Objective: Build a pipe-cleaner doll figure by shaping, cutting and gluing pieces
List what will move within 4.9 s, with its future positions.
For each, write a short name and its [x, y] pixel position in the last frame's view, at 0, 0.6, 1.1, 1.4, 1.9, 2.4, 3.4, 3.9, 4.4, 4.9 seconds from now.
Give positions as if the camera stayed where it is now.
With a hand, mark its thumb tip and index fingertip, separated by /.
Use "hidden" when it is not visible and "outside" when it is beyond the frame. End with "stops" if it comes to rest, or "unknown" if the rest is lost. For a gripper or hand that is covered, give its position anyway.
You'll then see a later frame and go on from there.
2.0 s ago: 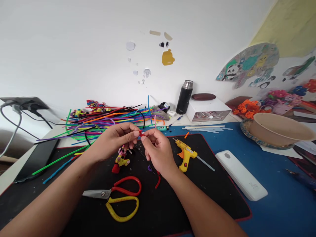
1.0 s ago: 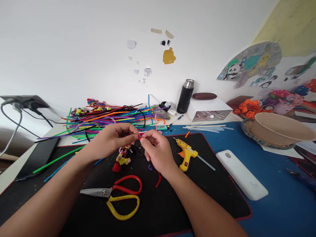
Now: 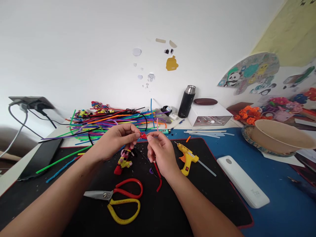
left hand: [143, 134]/[138, 138] [144, 132]/[139, 139] [146, 137]/[140, 140] [144, 133]/[139, 138] [147, 136]/[141, 141] [143, 132]/[138, 140] [147, 136]/[141, 141] [147, 136]/[144, 138] stops

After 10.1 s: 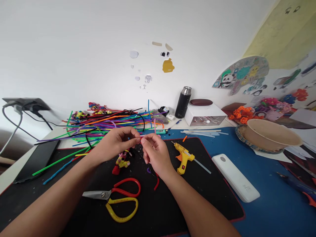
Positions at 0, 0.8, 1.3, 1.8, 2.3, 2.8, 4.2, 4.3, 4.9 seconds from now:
red and yellow handled scissors: [114, 197] [114, 197] [114, 197] [115, 196] [113, 194] [101, 213] [144, 158] [144, 156] [145, 159]
small red pipe-cleaner piece: [141, 138] [139, 138] [130, 128] [118, 122] [112, 120] [105, 116] [119, 125] [121, 126] [125, 130]
left hand: [143, 139]/[139, 142] [139, 136]/[135, 139] [130, 125]/[127, 129] [118, 119]/[117, 124] [109, 117]/[111, 122] [102, 114]/[106, 119] [116, 125]/[118, 128] [118, 127]/[120, 130] [125, 135]/[124, 136]
right hand: [141, 138]/[143, 142] [141, 137]/[142, 142] [109, 185]/[114, 179] [116, 210]/[119, 193] [119, 209]/[116, 194] [93, 235]/[108, 208] [134, 158]/[138, 150] [132, 159]/[138, 149] [137, 164]/[140, 151]

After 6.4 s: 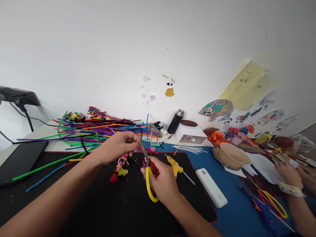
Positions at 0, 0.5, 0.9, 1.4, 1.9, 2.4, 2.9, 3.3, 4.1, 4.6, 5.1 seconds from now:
red and yellow handled scissors: [149, 165] [149, 165] [149, 165] [144, 174] [102, 201] [101, 207] stops
small red pipe-cleaner piece: [140, 142] [140, 142] [142, 143] [126, 128] [136, 138] [139, 135] [149, 148] stops
left hand: [144, 146]/[138, 148] [144, 147]/[138, 148] [146, 146]/[141, 149] [128, 128]/[123, 131] [138, 137]/[133, 140] [138, 135]/[135, 137] [146, 148]/[146, 150] [146, 149]/[146, 150] [151, 149]/[143, 151] [149, 148]/[142, 150] [149, 150]/[146, 147]
right hand: [141, 169]/[142, 162] [143, 169]/[142, 163] [145, 171]/[142, 164] [134, 181]/[135, 177] [99, 212]/[101, 199] [130, 153]/[126, 159] [151, 145]/[148, 157] [152, 145]/[149, 156] [150, 146]/[148, 152] [151, 146]/[149, 151] [153, 144]/[151, 149]

